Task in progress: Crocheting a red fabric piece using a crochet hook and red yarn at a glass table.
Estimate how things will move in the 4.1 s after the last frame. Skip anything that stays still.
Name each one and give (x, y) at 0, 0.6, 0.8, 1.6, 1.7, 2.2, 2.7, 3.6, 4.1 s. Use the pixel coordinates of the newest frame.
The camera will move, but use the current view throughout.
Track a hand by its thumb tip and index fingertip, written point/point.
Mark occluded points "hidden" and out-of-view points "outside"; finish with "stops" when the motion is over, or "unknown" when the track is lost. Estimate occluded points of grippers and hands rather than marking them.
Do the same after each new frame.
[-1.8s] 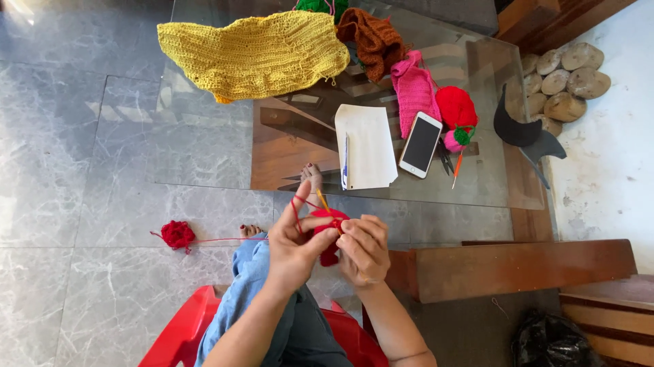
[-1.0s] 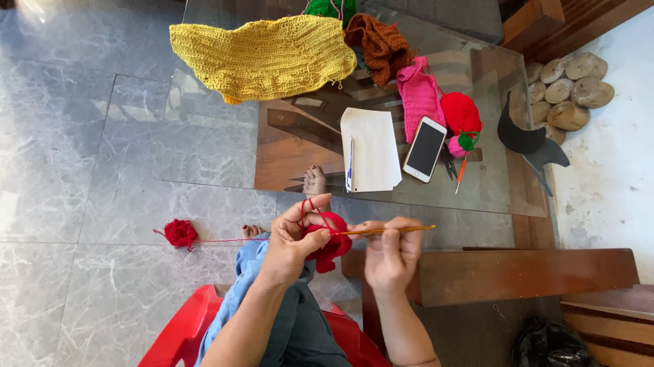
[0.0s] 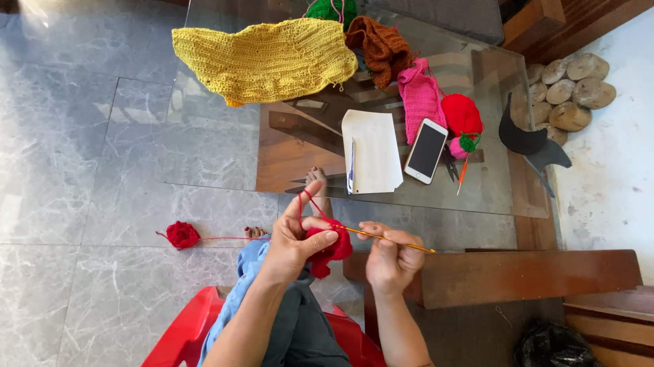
gold crochet hook: (386, 239) (383, 232) (368, 232) (382, 225) (388, 227) (370, 261) (367, 242) (370, 226) (351, 234)
red crochet piece: (330, 246) (329, 256) (334, 250) (337, 237) (337, 240) (334, 229) (337, 243) (338, 235) (328, 230)
left hand: (338, 238)/(315, 182) (334, 250)/(334, 205) (345, 241)/(328, 194) (337, 238)/(328, 196) (335, 240)/(325, 196) (340, 232)/(320, 188) (340, 243)/(326, 194) (341, 231)/(314, 181) (336, 235)/(308, 182)
right hand: (386, 238)/(386, 237) (394, 227)/(391, 225) (381, 231)/(382, 229) (398, 225)/(393, 221) (404, 226)/(397, 224) (364, 264)/(359, 263) (369, 245)/(363, 241) (378, 227)/(376, 230) (355, 237)/(352, 240)

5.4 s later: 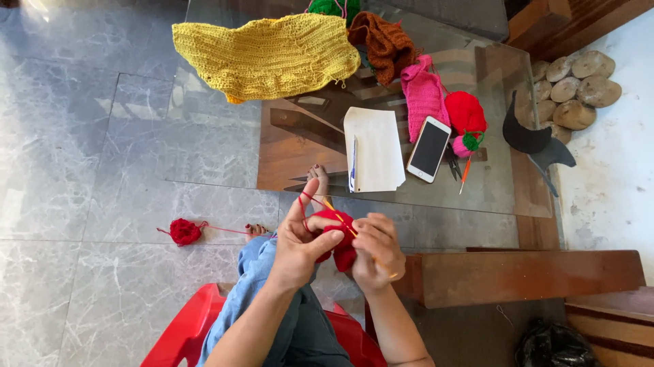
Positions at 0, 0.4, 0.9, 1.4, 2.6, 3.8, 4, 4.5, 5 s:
gold crochet hook: (355, 233) (394, 240) (391, 233) (392, 242) (371, 223) (355, 231) (366, 235) (392, 241) (351, 232)
left hand: (343, 236)/(312, 182) (332, 236)/(311, 181) (338, 234)/(319, 185) (335, 228)/(320, 189) (332, 230)/(281, 174) (338, 232)/(292, 179) (336, 240)/(301, 183) (334, 237)/(307, 179) (340, 235)/(303, 188)
right hand: (356, 240)/(353, 243) (397, 243)/(397, 241) (399, 235)/(398, 233) (393, 244)/(387, 239) (383, 223)/(385, 221) (351, 231)/(354, 233) (367, 237)/(368, 237) (398, 243)/(397, 243) (343, 232)/(346, 232)

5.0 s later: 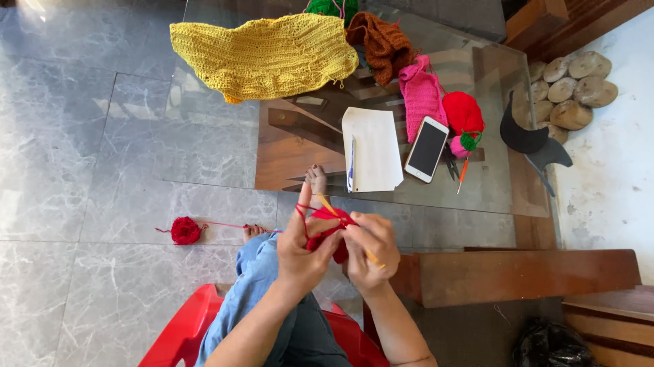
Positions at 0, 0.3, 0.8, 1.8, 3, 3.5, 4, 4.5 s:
gold crochet hook: (349, 230) (360, 234) (392, 252) (348, 233) (392, 245) (385, 246) (391, 239) (405, 250)
red crochet piece: (330, 232) (328, 230) (332, 238) (331, 234) (327, 262) (339, 249) (339, 251) (335, 259)
left hand: (339, 233)/(302, 187) (339, 239)/(293, 177) (338, 240)/(303, 178) (343, 240)/(309, 181) (336, 256)/(334, 194) (352, 247)/(322, 187) (354, 246)/(315, 184) (346, 255)/(335, 195)
right hand: (342, 230)/(345, 230) (363, 236)/(363, 236) (390, 254)/(384, 255) (344, 244)/(348, 244) (393, 247)/(393, 243) (382, 248)/(383, 246) (393, 240)/(397, 238) (402, 249)/(407, 248)

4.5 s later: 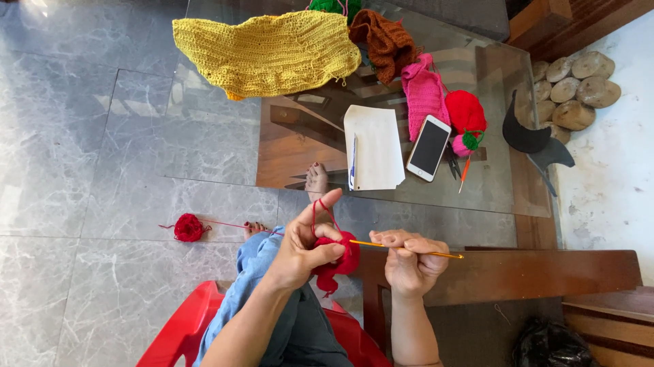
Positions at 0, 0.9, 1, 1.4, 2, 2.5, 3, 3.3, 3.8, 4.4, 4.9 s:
gold crochet hook: (406, 249) (360, 242) (361, 234) (381, 224) (384, 255) (372, 239) (379, 233) (357, 237) (370, 236) (398, 244) (365, 240)
red crochet piece: (335, 258) (336, 241) (341, 243) (337, 244) (334, 234) (336, 236) (340, 231) (338, 240) (336, 236) (334, 246) (342, 242)
left hand: (347, 253)/(336, 193) (353, 244)/(321, 184) (350, 246)/(333, 191) (339, 234)/(336, 199) (337, 225)/(322, 192) (342, 238)/(324, 188) (346, 235)/(328, 192) (347, 233)/(318, 181) (342, 237)/(320, 182) (340, 237)/(332, 192) (347, 236)/(321, 183)
right hand: (403, 248)/(408, 247) (348, 241)/(351, 246) (361, 244)/(357, 232) (396, 222)/(389, 220) (381, 248)/(361, 240) (379, 244)/(373, 241) (386, 235)/(381, 233) (351, 236)/(353, 235) (375, 238)/(375, 237) (400, 246)/(399, 242) (366, 243)/(371, 246)

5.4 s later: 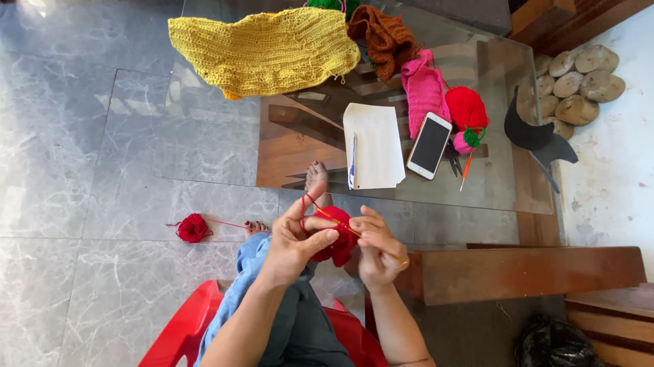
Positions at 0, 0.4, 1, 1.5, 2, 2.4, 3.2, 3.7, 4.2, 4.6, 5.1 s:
gold crochet hook: (359, 234) (392, 236) (384, 229) (362, 247) (384, 225) (374, 262) (383, 250) (362, 235) (350, 232) (360, 230) (351, 232)
red crochet piece: (333, 234) (329, 242) (333, 252) (338, 243) (332, 244) (333, 234) (333, 235) (337, 239) (329, 231) (333, 236) (328, 234)
left hand: (336, 235)/(317, 185) (334, 239)/(326, 188) (346, 241)/(333, 191) (348, 247)/(333, 192) (335, 238)/(332, 197) (337, 227)/(323, 189) (337, 232)/(324, 189) (347, 240)/(330, 190) (337, 232)/(308, 183) (343, 235)/(318, 185) (340, 229)/(304, 181)
right hand: (362, 240)/(360, 239) (393, 238)/(394, 235) (392, 227)/(390, 226) (353, 251)/(353, 252) (399, 223)/(394, 223) (365, 257)/(353, 247) (385, 255)/(383, 252) (368, 237)/(369, 238) (350, 237)/(352, 234) (365, 232)/(366, 230) (350, 236)/(353, 236)

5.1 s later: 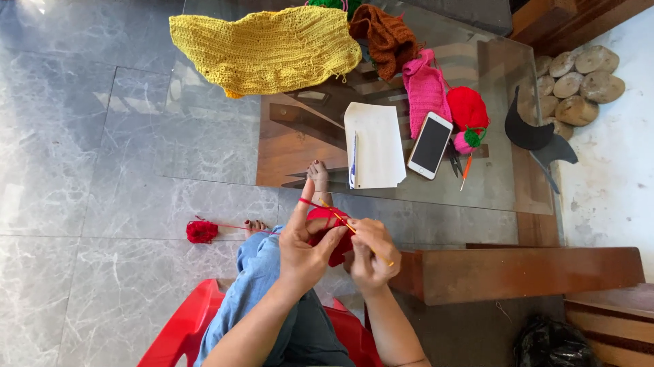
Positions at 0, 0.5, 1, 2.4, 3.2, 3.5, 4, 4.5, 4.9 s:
gold crochet hook: (355, 231) (359, 231) (374, 233) (354, 230) (380, 236) (395, 238) (371, 240) (378, 226) (388, 231)
red crochet piece: (331, 233) (335, 240) (337, 238) (331, 233) (331, 234) (330, 242) (341, 245) (335, 239) (329, 238)
left hand: (343, 229)/(308, 180) (343, 231)/(290, 181) (343, 234)/(299, 177) (343, 237)/(301, 192) (337, 234)/(293, 176) (334, 242)/(310, 180) (356, 246)/(313, 183) (335, 231)/(323, 189) (330, 225)/(317, 185)
right hand: (354, 236)/(356, 236) (364, 234)/(365, 233) (386, 238)/(384, 237) (352, 236)/(357, 239) (378, 236)/(379, 235) (395, 238)/(395, 237) (371, 239)/(376, 239) (385, 229)/(385, 228) (394, 231)/(392, 232)

